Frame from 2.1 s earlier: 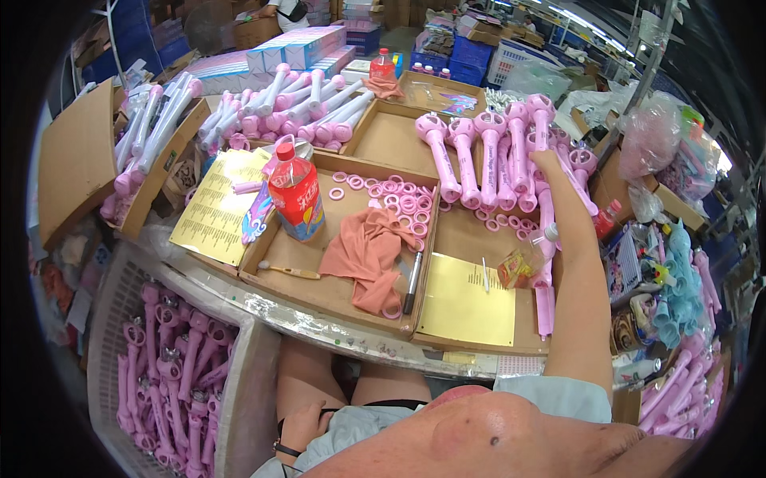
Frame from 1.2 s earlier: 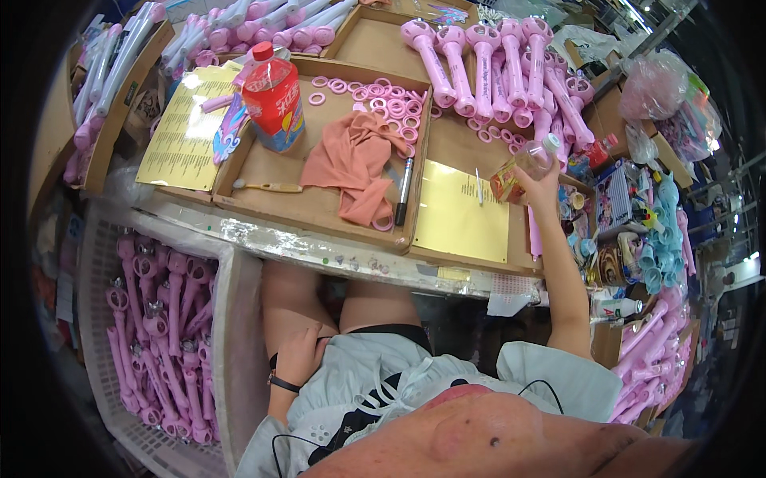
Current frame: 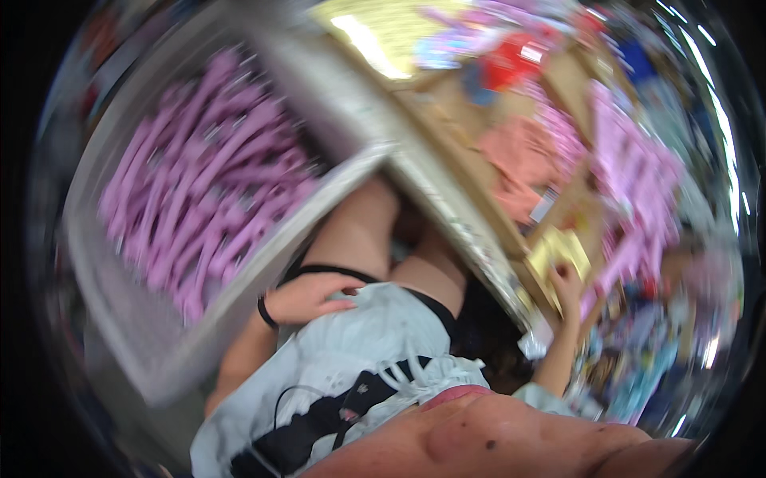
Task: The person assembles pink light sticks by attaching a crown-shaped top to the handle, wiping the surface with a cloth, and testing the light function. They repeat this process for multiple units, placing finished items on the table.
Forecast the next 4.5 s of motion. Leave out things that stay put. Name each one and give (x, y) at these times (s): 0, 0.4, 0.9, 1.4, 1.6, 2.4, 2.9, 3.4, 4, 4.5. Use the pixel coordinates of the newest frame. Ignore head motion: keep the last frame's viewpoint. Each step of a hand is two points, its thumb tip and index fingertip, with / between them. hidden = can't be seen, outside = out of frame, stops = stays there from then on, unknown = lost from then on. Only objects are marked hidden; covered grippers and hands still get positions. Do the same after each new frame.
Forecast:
pink light stick with silver crown: hidden (223, 154) (192, 174) (158, 181) (276, 168) (502, 218) (491, 192) (356, 203) (355, 186) (395, 252)
salmon cloth: (521, 165) (521, 165) (521, 165) (517, 162) (518, 165) (500, 176) (428, 257) (408, 316) (403, 314) (498, 232)
left hand: (347, 303)/(356, 283) (191, 188)/(194, 191) (186, 202)/(175, 192) (173, 248)/(160, 216) (278, 265)/(259, 212) (422, 284)/(434, 243) (392, 260)/(390, 208) (255, 164)/(352, 117) (269, 136)/(355, 115) (413, 202)/(424, 187)
right hand: (550, 271)/(554, 272) (558, 275)/(563, 268) (574, 298)/(578, 296) (531, 146)/(535, 145) (555, 166)/(549, 164) (531, 190)/(520, 176) (404, 250)/(421, 223) (427, 325)/(388, 294) (424, 280)/(390, 282) (409, 243)/(450, 200)

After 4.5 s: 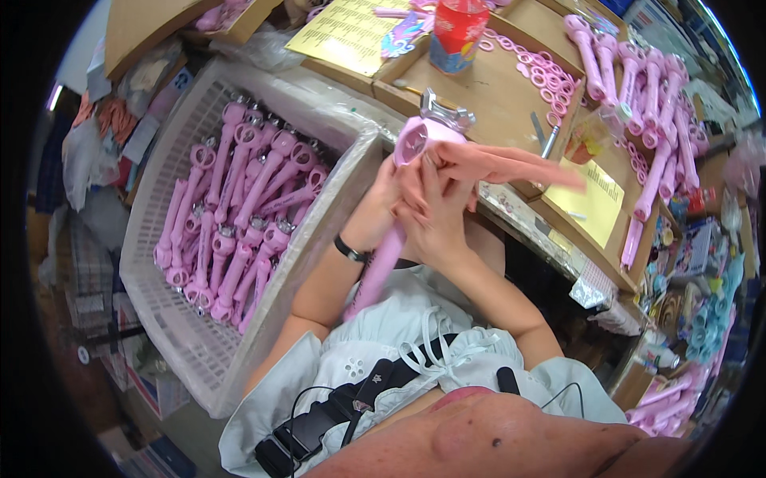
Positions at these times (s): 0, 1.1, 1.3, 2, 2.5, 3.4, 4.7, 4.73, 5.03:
pink light stick with silver crown: (401, 215) (431, 217) (432, 220) (443, 225) (422, 209) (429, 227) (404, 210) (404, 210) (412, 209)
salmon cloth: (485, 167) (487, 156) (490, 158) (474, 147) (488, 190) (507, 158) (484, 167) (496, 160) (546, 71)
left hand: (397, 163)/(415, 153) (452, 246)/(420, 168) (453, 253)/(432, 168) (459, 253)/(421, 165) (405, 195)/(449, 196) (409, 201)/(450, 247) (386, 185)/(446, 195) (386, 184)/(444, 195) (393, 182)/(438, 195)
right hand: (410, 204)/(430, 152) (476, 158)/(468, 129) (495, 178)/(470, 128) (520, 180)/(460, 144) (486, 197)/(451, 195) (525, 172)/(488, 149) (488, 158)/(491, 138) (506, 150)/(505, 133) (538, 89)/(562, 66)

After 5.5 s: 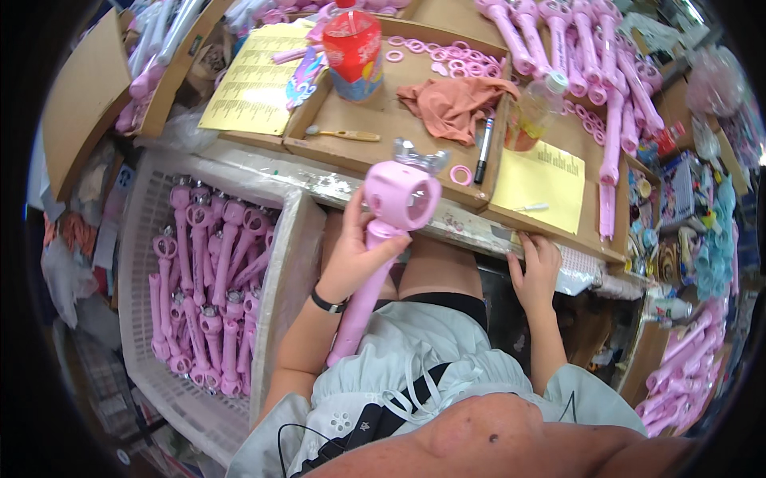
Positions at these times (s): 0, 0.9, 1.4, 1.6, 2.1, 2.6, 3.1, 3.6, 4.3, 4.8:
pink light stick with silver crown: (383, 239) (413, 238) (417, 238) (417, 238) (411, 242) (408, 243) (409, 244) (406, 243) (347, 225) (358, 210)
small blade with yellow taped grip: (510, 237) (467, 220) (469, 212) (467, 216) (507, 227) (512, 218) (448, 194) (502, 230) (517, 241) (517, 241)
left hand: (402, 241)/(367, 185) (434, 257)/(400, 191) (434, 257)/(403, 190) (435, 257)/(402, 190) (431, 255)/(396, 191) (427, 258)/(393, 193) (428, 256)/(395, 192) (429, 256)/(389, 197) (356, 234)/(340, 180) (368, 227)/(359, 198)
right hand: (513, 256)/(522, 240) (461, 227)/(469, 217) (463, 224)/(474, 215) (463, 222)/(473, 215) (515, 233)/(522, 230) (505, 234)/(511, 228) (466, 204)/(471, 198) (512, 236)/(514, 232) (398, 250)/(404, 212) (385, 311)/(393, 290)

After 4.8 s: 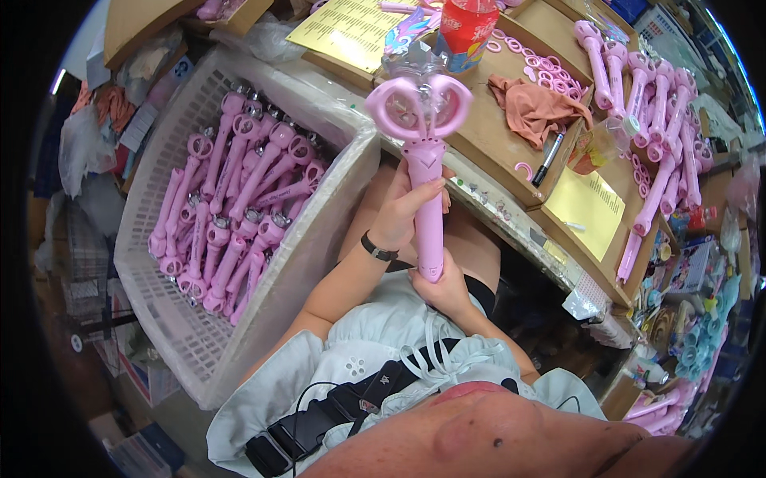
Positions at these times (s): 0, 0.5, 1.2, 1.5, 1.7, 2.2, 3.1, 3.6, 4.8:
pink light stick with silver crown: (425, 167) (412, 174) (427, 197) (438, 188) (432, 182) (415, 178) (390, 188) (350, 177) (415, 200)
thin white-handled pick tool: (572, 225) (572, 225) (572, 225) (572, 225) (572, 225) (572, 225) (572, 225) (568, 226) (465, 189)
left hand: (438, 183)/(434, 156) (372, 145)/(420, 123) (407, 141)/(370, 107) (381, 131)/(377, 101) (373, 125)/(361, 103) (393, 135)/(366, 112) (331, 159)/(395, 127) (316, 130)/(362, 129) (419, 156)/(425, 152)
right hand: (411, 272)/(424, 256) (417, 285)/(428, 264) (457, 313)/(439, 301) (457, 302)/(433, 282) (435, 272)/(446, 246) (438, 275)/(448, 247) (416, 290)/(421, 263) (575, 231)/(579, 222) (479, 205)/(483, 198)

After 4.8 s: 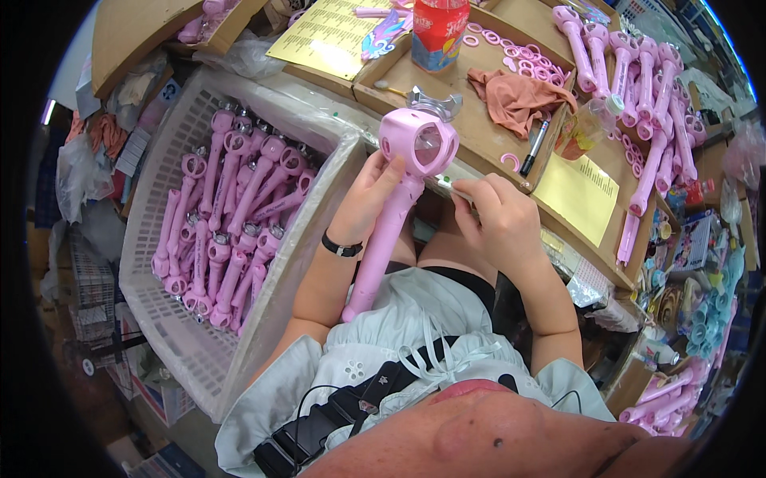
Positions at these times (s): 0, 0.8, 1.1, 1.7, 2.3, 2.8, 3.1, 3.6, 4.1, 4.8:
pink light stick with silver crown: (400, 201) (398, 188) (399, 186) (404, 195) (405, 194) (407, 195) (411, 196) (379, 186) stops
thin white-handled pick tool: (448, 185) (458, 192) (457, 197) (452, 207) (447, 210) (442, 214) (439, 221) (556, 215) hidden hidden
left hand: (399, 157)/(407, 152) (424, 191)/(393, 149) (423, 195)/(394, 148) (426, 212)/(391, 157) (425, 213)/(391, 160) (423, 217)/(392, 165) (420, 220)/(393, 167) (387, 210)/(361, 162) stops
right hand: (462, 200)/(466, 192) (466, 199)/(466, 199) (460, 207)/(464, 199) (464, 214)/(462, 208) (452, 218)/(456, 208) (449, 221)/(453, 211) (458, 226)/(454, 219) (586, 184)/(588, 177) (605, 190)/(611, 181) (607, 191)/(608, 184)

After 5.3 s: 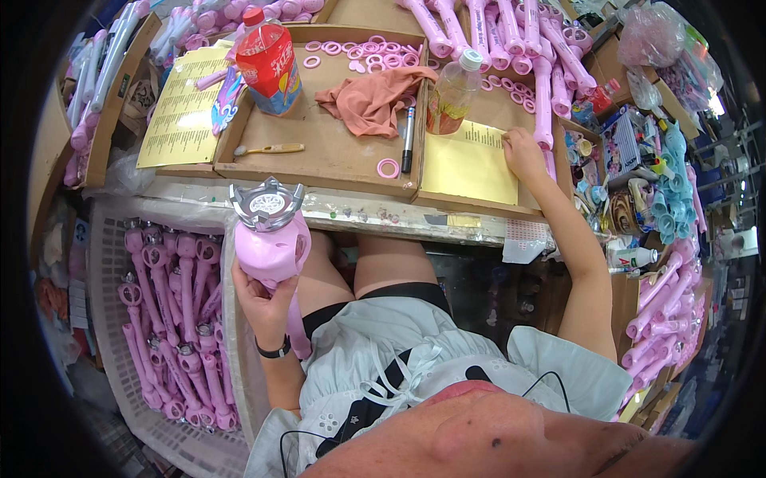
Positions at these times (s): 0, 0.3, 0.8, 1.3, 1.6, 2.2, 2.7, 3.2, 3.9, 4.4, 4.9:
pink light stick with silver crown: (273, 261) (271, 258) (265, 245) (266, 261) (272, 256) (272, 248) (262, 255) (263, 267) (277, 277) hidden hidden
clear printed label sticker: hidden (504, 143) (459, 193) (339, 317) (300, 290) (302, 301) (303, 310) (344, 208) (339, 234) stops
left hand: (294, 276)/(248, 243) (288, 279)/(244, 248) (201, 312)/(202, 245) (252, 299)/(235, 239) (262, 287)/(247, 231) (265, 272)/(249, 227) (269, 279)/(240, 235) (238, 329)/(218, 256) (242, 350)/(215, 264) unknown
right hand: (506, 141)/(507, 137) (510, 147)/(511, 142) (534, 147)/(537, 141) (356, 318)/(353, 308) (308, 284)/(311, 275) (316, 317)/(314, 308) (313, 296)/(308, 285) (370, 207)/(371, 201) (369, 228)/(374, 218) stops

